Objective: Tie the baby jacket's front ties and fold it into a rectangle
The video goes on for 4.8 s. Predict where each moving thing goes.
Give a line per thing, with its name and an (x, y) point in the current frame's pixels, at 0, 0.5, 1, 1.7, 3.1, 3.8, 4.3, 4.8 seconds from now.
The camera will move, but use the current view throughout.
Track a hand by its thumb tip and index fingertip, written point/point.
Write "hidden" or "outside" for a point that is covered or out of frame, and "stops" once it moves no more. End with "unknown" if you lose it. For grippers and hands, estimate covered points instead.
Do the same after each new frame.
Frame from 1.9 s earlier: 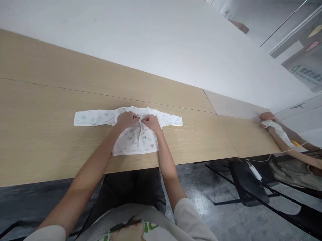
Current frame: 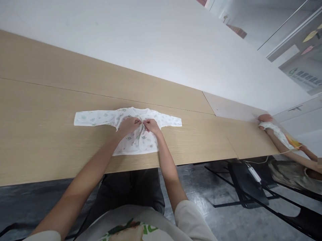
left hand: (140, 122)/(140, 125) (140, 122)/(140, 124) (139, 122)/(141, 122) (139, 122)/(140, 120) (138, 124)/(140, 123) (136, 133)/(138, 134) (134, 132)/(139, 134) (141, 132)/(140, 134)
right hand: (144, 123)/(145, 127) (143, 124)/(143, 126) (143, 124)/(142, 125) (141, 124)/(143, 125) (142, 122)/(144, 124) (138, 133)/(141, 134) (141, 133)/(141, 135) (145, 133)/(141, 130)

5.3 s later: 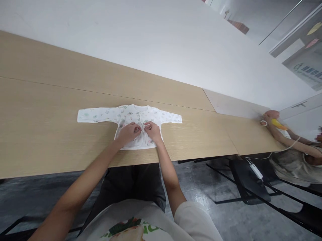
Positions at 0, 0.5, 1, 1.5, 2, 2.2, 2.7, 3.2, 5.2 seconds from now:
right hand: (145, 129)/(143, 126) (145, 129)/(142, 127) (143, 130)/(141, 130) (143, 130)/(141, 131) (143, 130)/(141, 131) (143, 130)/(142, 131) (144, 129)/(142, 131) (143, 129)/(142, 131) (164, 111)/(169, 114)

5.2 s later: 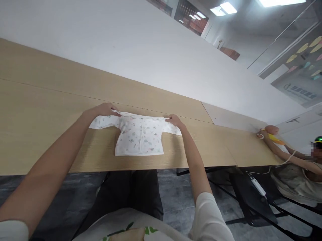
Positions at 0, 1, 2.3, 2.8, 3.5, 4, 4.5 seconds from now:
right hand: (166, 120)/(170, 122) (172, 147)/(169, 142) (142, 138)/(138, 133) (135, 139)/(132, 137) (129, 144)/(129, 143) (131, 138)/(130, 137) (138, 134)/(141, 127)

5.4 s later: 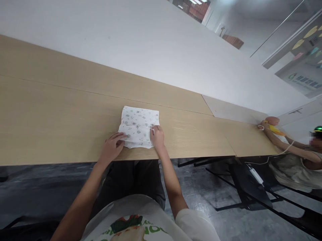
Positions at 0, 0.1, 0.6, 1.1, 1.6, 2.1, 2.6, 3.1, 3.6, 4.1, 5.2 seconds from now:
left hand: (122, 140)/(127, 136) (119, 139)/(124, 135) (116, 139)/(122, 137) (121, 128)/(122, 127) (128, 121)/(122, 112) (130, 120)/(123, 111) (128, 120)/(124, 115) stops
right hand: (154, 131)/(149, 129) (159, 133)/(153, 131) (160, 139)/(154, 138) (161, 132)/(160, 128) (159, 125)/(160, 120) (162, 124)/(162, 119) (162, 124)/(159, 123) stops

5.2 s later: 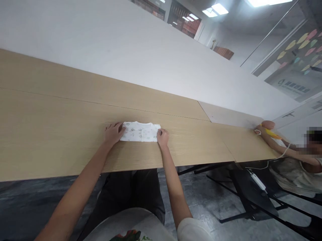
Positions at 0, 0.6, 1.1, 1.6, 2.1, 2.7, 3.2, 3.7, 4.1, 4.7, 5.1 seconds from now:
white patterned baby jacket: (141, 132) (141, 132) (142, 132) (142, 133) (147, 126) (141, 149) (140, 150) (144, 142) (142, 141) stops
left hand: (124, 127)/(123, 124) (124, 128)/(124, 123) (125, 127)/(124, 123) (128, 124)/(125, 123) (122, 107)/(117, 105) (125, 130)/(121, 129) unknown
right hand: (160, 133)/(157, 131) (160, 132)/(158, 129) (158, 127)/(157, 125) (159, 127)/(161, 128) (180, 117)/(183, 118) (160, 131)/(169, 132) (165, 132)/(170, 133) (166, 124)/(169, 126) (170, 124)/(171, 128) (146, 126)/(145, 126) (144, 127)/(144, 126)

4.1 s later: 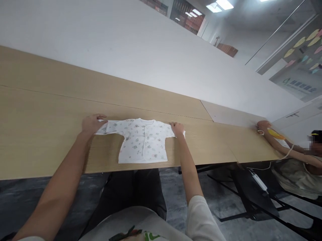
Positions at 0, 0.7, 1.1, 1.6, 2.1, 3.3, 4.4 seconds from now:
left hand: (108, 121)/(105, 118) (144, 127)/(147, 125) (144, 128)/(146, 126) (144, 126)/(144, 128) (143, 126)/(143, 127) (145, 133)/(143, 136) (145, 132)/(144, 135)
right hand: (172, 123)/(173, 127) (148, 125)/(147, 125) (147, 126)/(146, 125) (147, 127)/(145, 128) (147, 127)/(145, 127) (147, 135)/(146, 135) (148, 133)/(146, 133)

